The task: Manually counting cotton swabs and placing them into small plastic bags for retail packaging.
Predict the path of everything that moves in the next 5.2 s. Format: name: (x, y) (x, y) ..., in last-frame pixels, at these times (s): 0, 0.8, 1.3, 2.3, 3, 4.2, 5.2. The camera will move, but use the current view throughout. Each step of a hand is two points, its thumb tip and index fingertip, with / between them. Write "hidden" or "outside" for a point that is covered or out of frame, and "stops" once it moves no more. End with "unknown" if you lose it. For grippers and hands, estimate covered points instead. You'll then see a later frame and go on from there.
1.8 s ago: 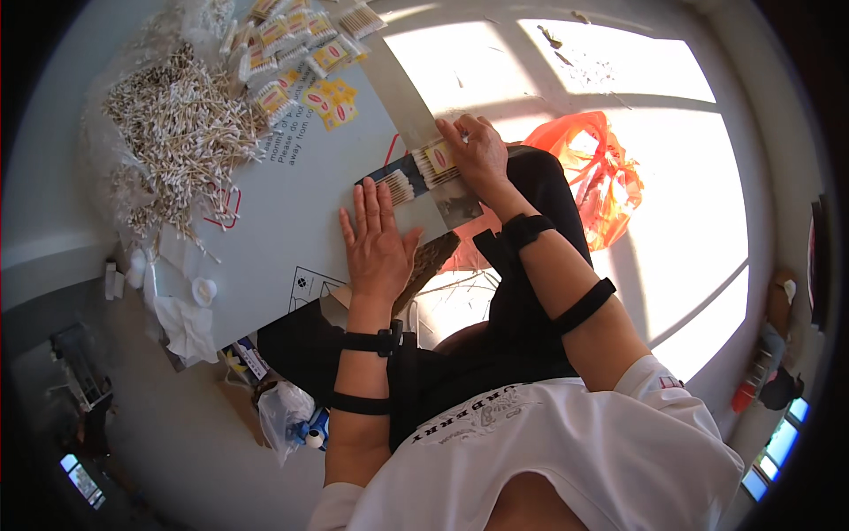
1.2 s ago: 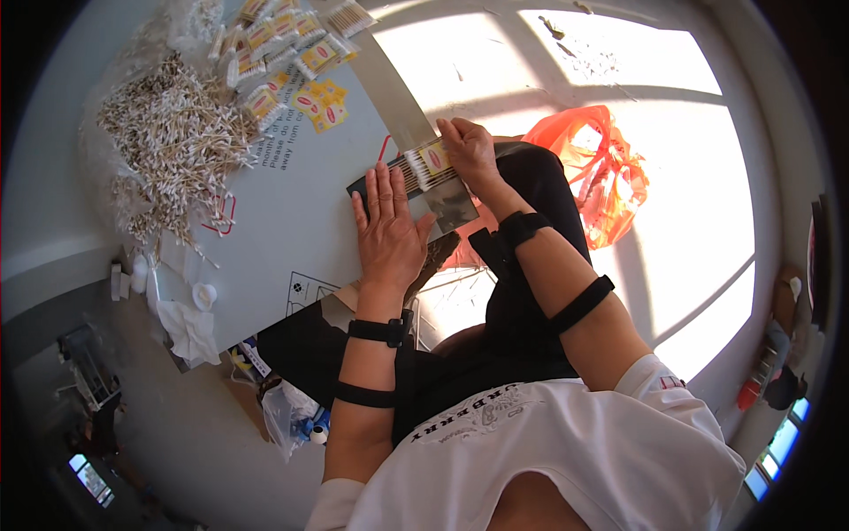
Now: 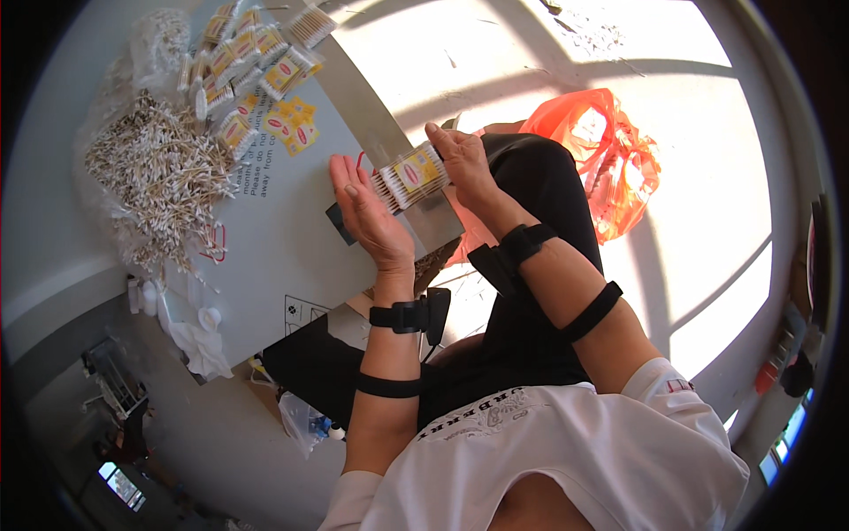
small clear cotton swab bag with yellow label: (415, 173) (417, 171) (417, 170) (414, 175) (426, 168) (454, 148) (450, 148)
bunch of cotton swabs: (393, 186) (408, 177) (408, 176) hidden hidden hidden hidden
left hand: (349, 185)/(334, 157) (357, 176)/(345, 151) (359, 175)/(349, 149) (350, 183)/(348, 149) (313, 229)/(297, 214) (297, 239)/(283, 232) (296, 237)/(286, 233)
right hand: (427, 124)/(425, 152) (424, 126)/(424, 150) (432, 122)/(433, 152) (429, 195)/(398, 161) (427, 149)/(418, 126) (436, 124)/(446, 91) (431, 121)/(417, 89)

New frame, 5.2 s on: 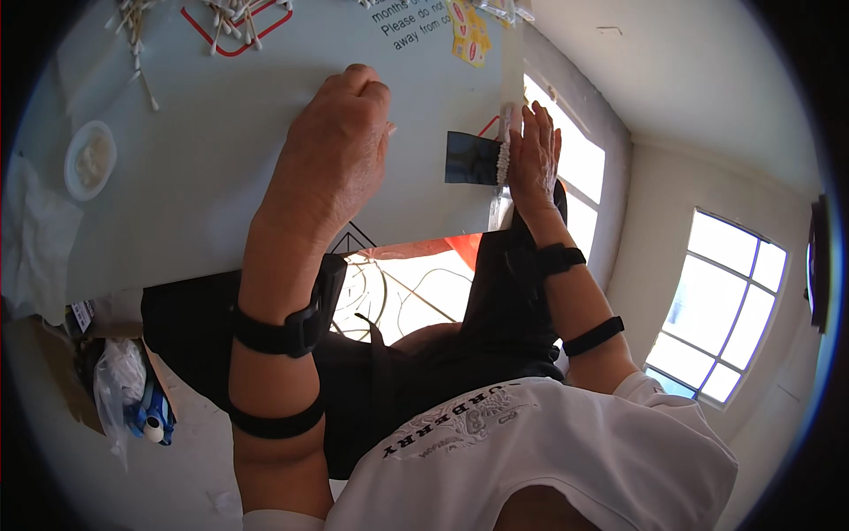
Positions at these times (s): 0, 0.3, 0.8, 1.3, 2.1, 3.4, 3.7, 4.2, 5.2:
small clear cotton swab bag with yellow label: (505, 159) (505, 159) (505, 159) (510, 164) (482, 156) (490, 158) stops
left hand: (387, 124)/(379, 107) (387, 124)/(380, 107) (385, 121)/(379, 104) (368, 120)/(378, 91) (460, 190)/(475, 145) (486, 184)/(471, 116) (492, 186)/(472, 115) (487, 203)/(495, 137) (483, 194)/(484, 126)
right hand: (512, 132)/(524, 108) (513, 132)/(521, 104) (510, 131)/(517, 105) (530, 153)/(543, 137) (512, 171)/(502, 172) (500, 176)/(499, 184) (498, 177)/(497, 187) (495, 182)/(497, 183) (505, 173)/(506, 187)

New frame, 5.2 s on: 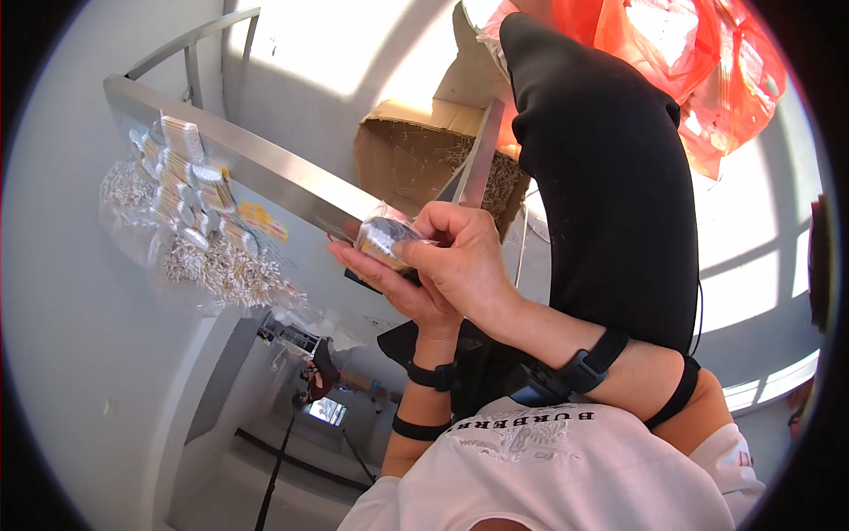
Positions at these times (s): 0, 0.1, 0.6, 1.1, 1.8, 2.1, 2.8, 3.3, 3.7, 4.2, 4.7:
small clear cotton swab bag with yellow label: (386, 240) (379, 249) (380, 252) (381, 258) (380, 244) (389, 235) (396, 225) (400, 200) (421, 162) (431, 141) (426, 150)
left hand: (433, 248)/(340, 247) (392, 253)/(337, 242) (353, 261)/(348, 225) (347, 260)/(361, 214) (399, 247)/(332, 242) (417, 249)/(340, 241) (440, 241)/(347, 232) (426, 244)/(355, 237) (446, 233)/(370, 220) (456, 238)/(379, 217) (462, 239)/(382, 215)
right hand: (399, 247)/(418, 255) (397, 263)/(418, 269) (402, 267)/(421, 265) (402, 272)/(423, 271) (389, 259)/(420, 268) (392, 232)/(420, 248) (379, 200)/(392, 200) (363, 196)/(410, 120) (366, 147)/(424, 111) (377, 112)/(436, 124) (363, 128)/(414, 129)

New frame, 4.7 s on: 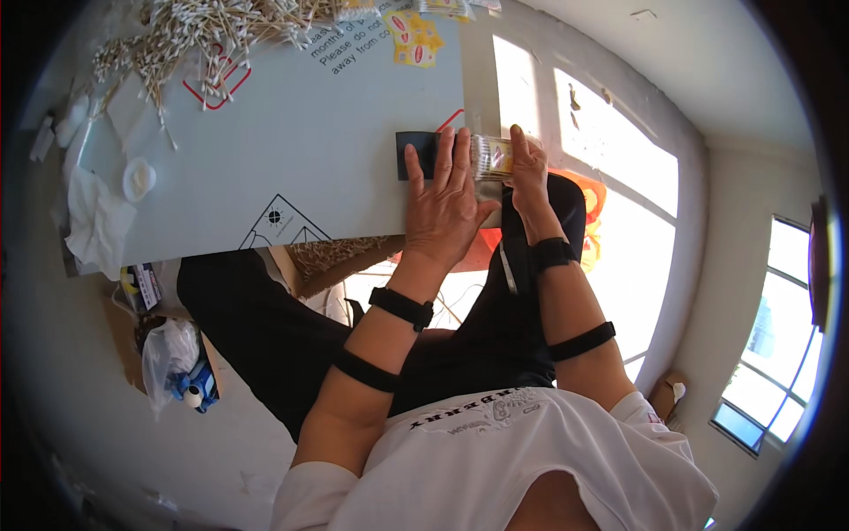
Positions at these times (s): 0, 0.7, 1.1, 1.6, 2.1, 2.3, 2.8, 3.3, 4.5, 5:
left hand: (494, 203)/(466, 148) (497, 205)/(469, 153) (473, 185)/(468, 157) (469, 179)/(467, 167) (475, 180)/(474, 169) stops
right hand: (517, 123)/(499, 146) (520, 123)/(503, 150) (523, 125)/(508, 148) (516, 157)/(540, 144) (491, 160)/(527, 133) (490, 163)/(524, 133) (489, 163)/(519, 132) (490, 156)/(523, 131) (500, 158)/(520, 130) (496, 162)/(512, 133)

